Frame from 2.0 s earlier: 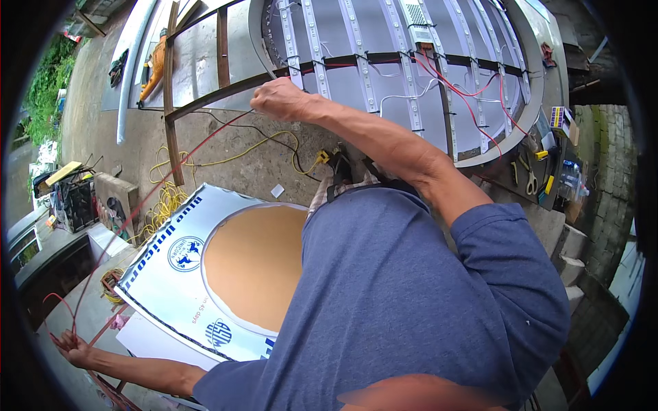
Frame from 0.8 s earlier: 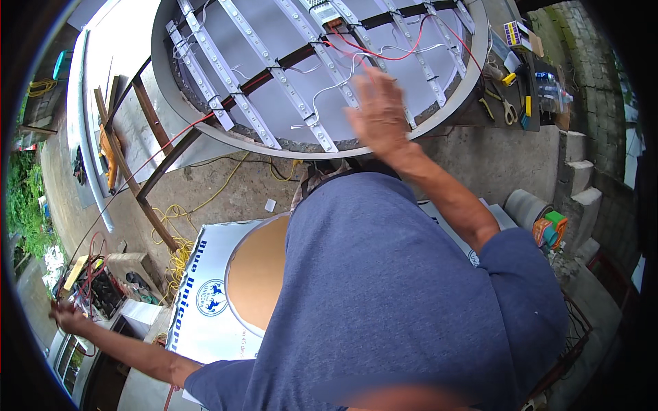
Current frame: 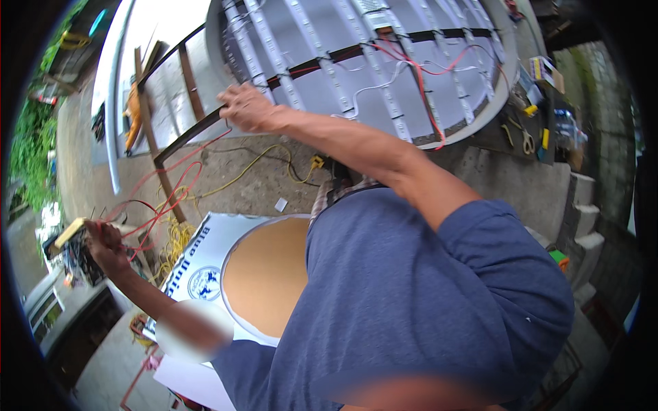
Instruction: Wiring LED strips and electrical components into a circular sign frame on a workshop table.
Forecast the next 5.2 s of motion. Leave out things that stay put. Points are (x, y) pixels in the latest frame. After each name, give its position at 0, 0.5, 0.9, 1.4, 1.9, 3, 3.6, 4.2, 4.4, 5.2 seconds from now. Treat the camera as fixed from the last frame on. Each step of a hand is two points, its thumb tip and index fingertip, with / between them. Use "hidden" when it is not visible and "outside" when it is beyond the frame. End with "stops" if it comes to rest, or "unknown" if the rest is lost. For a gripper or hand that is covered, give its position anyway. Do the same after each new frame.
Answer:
red and black electrical wire: (180, 164) (246, 166) (246, 167) (240, 114) (229, 110) (207, 114) (201, 126) (191, 146) (184, 153) (218, 111)
left hand: (86, 224)/(100, 227) (211, 154)/(221, 152) (223, 154)/(232, 151) (254, 151)/(252, 144) (194, 132)/(194, 130) (91, 232)/(96, 226) (96, 280)/(98, 277) (90, 317)/(90, 312) (90, 307)/(90, 301) (185, 161)/(179, 151)
right hand: (231, 116)/(225, 114) (249, 127)/(252, 125) (259, 130)/(259, 126) (206, 158)/(209, 155) (179, 215)/(175, 211) (468, 71)/(463, 65) outside/(420, 6) (336, 67)/(322, 59) (237, 110)/(222, 108) (177, 167)/(177, 161)

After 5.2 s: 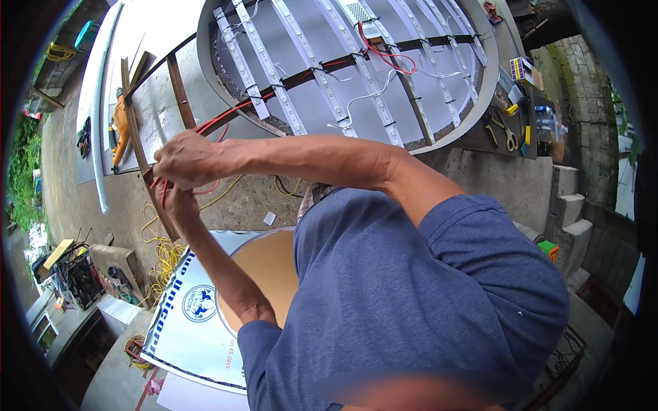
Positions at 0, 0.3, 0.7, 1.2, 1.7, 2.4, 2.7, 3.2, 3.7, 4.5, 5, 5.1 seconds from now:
red and black electrical wire: (214, 120) (212, 149) (238, 135) (213, 143) (201, 139) (188, 141) (178, 147) (162, 149) (120, 172) (139, 85) (182, 65) (193, 64)
left hand: (179, 172)/(171, 162) (222, 142)/(218, 133) (249, 137)/(249, 132) (172, 168)/(176, 163) (162, 153)/(165, 151) (137, 168)/(140, 165) (130, 169)/(133, 167) (104, 201)/(107, 200) (72, 204)/(74, 206) (50, 112)/(55, 103) (256, 68)/(260, 61) (329, 74)/(331, 64)
right hand: (172, 178)/(172, 172) (210, 148)/(204, 146) (254, 117)/(239, 109) (362, 30)/(359, 22) (417, 57)/(414, 59) (401, 69)/(398, 62) (381, 56)/(387, 57) (390, 60)/(390, 56) (386, 55)/(384, 48) (381, 59)/(382, 51) (388, 63)/(388, 56) (388, 64)/(388, 57)

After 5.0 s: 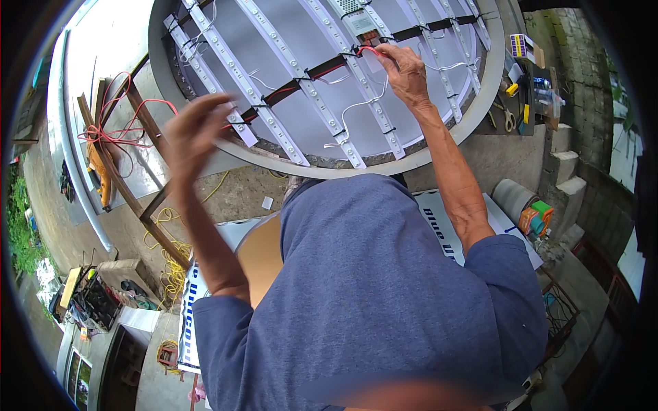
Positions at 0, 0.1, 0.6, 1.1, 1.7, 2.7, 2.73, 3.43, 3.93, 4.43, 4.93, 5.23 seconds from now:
red and black electrical wire: (139, 111) (151, 105) (168, 112) (173, 120) stops
left hand: (226, 107)/(229, 95) (314, 93)/(314, 78) (328, 72)/(327, 69) (313, 70)/(310, 68) (314, 74)/(321, 65) (315, 76)/(317, 72) (315, 76)/(317, 72) (316, 74)/(314, 73) (314, 75)/(313, 73) (306, 76)/(305, 75) (301, 81)/(300, 77) (300, 83)/(301, 77)
right hand: (379, 58)/(378, 50) (379, 58)/(379, 50) (376, 53)/(376, 47) (363, 52)/(363, 40) (367, 55)/(369, 47) (365, 62)/(364, 49) (364, 62)/(363, 50) (365, 57)/(363, 49) (359, 58)/(359, 51) (356, 55)/(360, 51) (367, 71)/(365, 62) (334, 86)/(330, 75)

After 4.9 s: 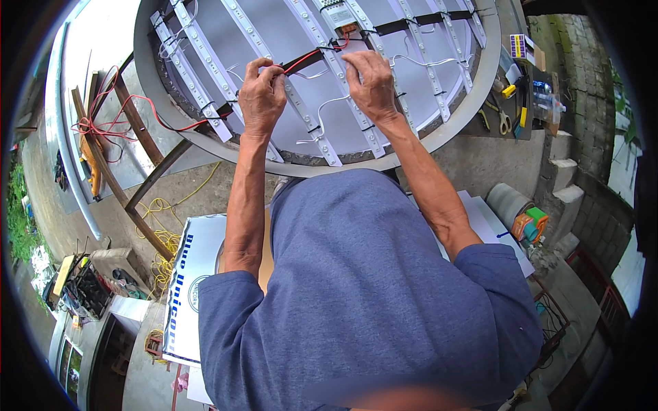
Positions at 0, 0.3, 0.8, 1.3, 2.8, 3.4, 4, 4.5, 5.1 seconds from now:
red and black electrical wire: (156, 115) (158, 113) (157, 114) (155, 109) (166, 106) (165, 100) (167, 92) (174, 96) (163, 89)
left hand: (282, 74)/(281, 70) (280, 77)/(281, 71) (281, 79)/(283, 74) (297, 77)/(298, 66) (276, 81)/(268, 70) (275, 83)/(269, 74) (272, 83)/(268, 77) (271, 80)/(267, 76) (290, 75)/(283, 65)
right hand: (350, 65)/(347, 56) (314, 79)/(311, 69) (346, 70)/(344, 59) (337, 55)/(336, 46) (473, 87)/(476, 87) (468, 22)/(461, 15) (484, 29)/(481, 24) (487, 80)/(484, 76) (487, 24)/(484, 18)

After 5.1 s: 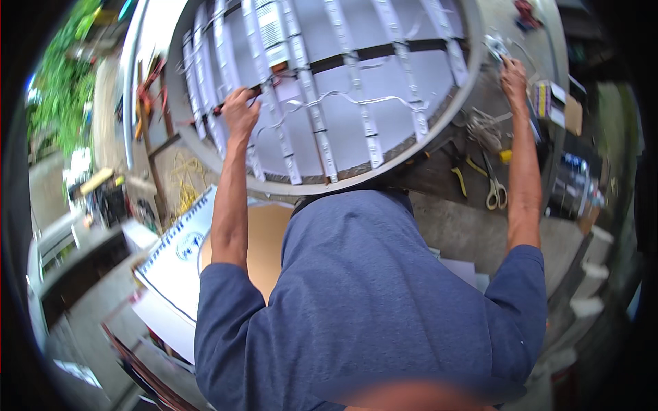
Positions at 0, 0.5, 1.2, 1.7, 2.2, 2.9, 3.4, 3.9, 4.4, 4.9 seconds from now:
red and black electrical wire: (164, 98) (165, 111) (168, 110) (166, 113) (170, 97) (166, 109) (165, 108) (164, 110) (164, 112) (159, 116)
black zip tie: hidden hidden hidden hidden hidden (507, 56) (383, 31) (363, 101) (364, 90) (282, 109)
left hand: (258, 99)/(255, 90) (263, 98)/(259, 91) (264, 96)/(263, 90) (267, 88)/(269, 87) (269, 84)/(271, 87) (261, 86)/(263, 89) (272, 82)/(271, 83) (273, 84)/(275, 82) (273, 88)/(276, 85) (251, 119)/(272, 111)
right hand: (505, 67)/(503, 59) (497, 60)/(497, 55) (499, 63)/(498, 56) (495, 65)/(494, 59) (493, 62)/(495, 60) (530, 54)/(530, 52) (504, 49)/(500, 41) (425, 117)/(418, 109) (396, 112)/(400, 109) (313, 120)/(318, 123)

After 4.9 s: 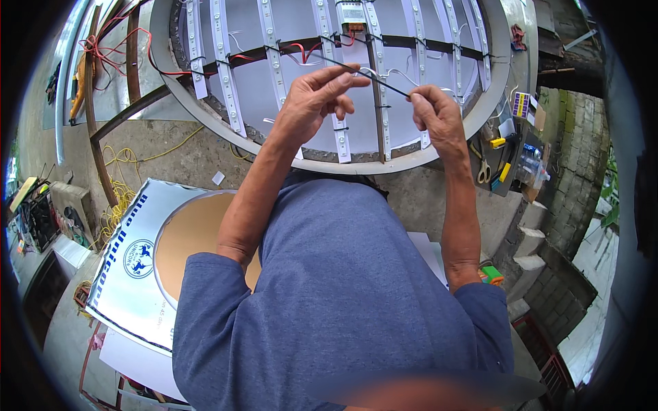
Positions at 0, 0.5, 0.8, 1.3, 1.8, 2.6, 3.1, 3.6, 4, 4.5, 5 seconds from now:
black zip tie: (362, 74) (316, 70) (320, 71) (377, 37) (371, 26) (358, 34) (349, 30) (341, 31) (327, 39) (333, 36) (333, 25)
left hand: (343, 75)/(357, 74) (325, 73)/(331, 72) (346, 81)/(352, 78) (320, 56)/(311, 49) (313, 57)/(309, 52) (307, 46)/(307, 46) (305, 51)/(305, 45) (304, 57)/(302, 56) (304, 54)/(301, 46) (316, 47)/(323, 40) (325, 34)/(327, 29)
right hand: (413, 96)/(408, 100) (395, 100)/(385, 104) (370, 102)/(366, 98) (437, 43)/(430, 36) (430, 26)/(427, 22) (400, 29)/(394, 27) (384, 15)/(385, 16) (358, 23)/(366, 21) (354, 26)/(347, 26) (342, 40)/(334, 33) (338, 26)/(341, 26)

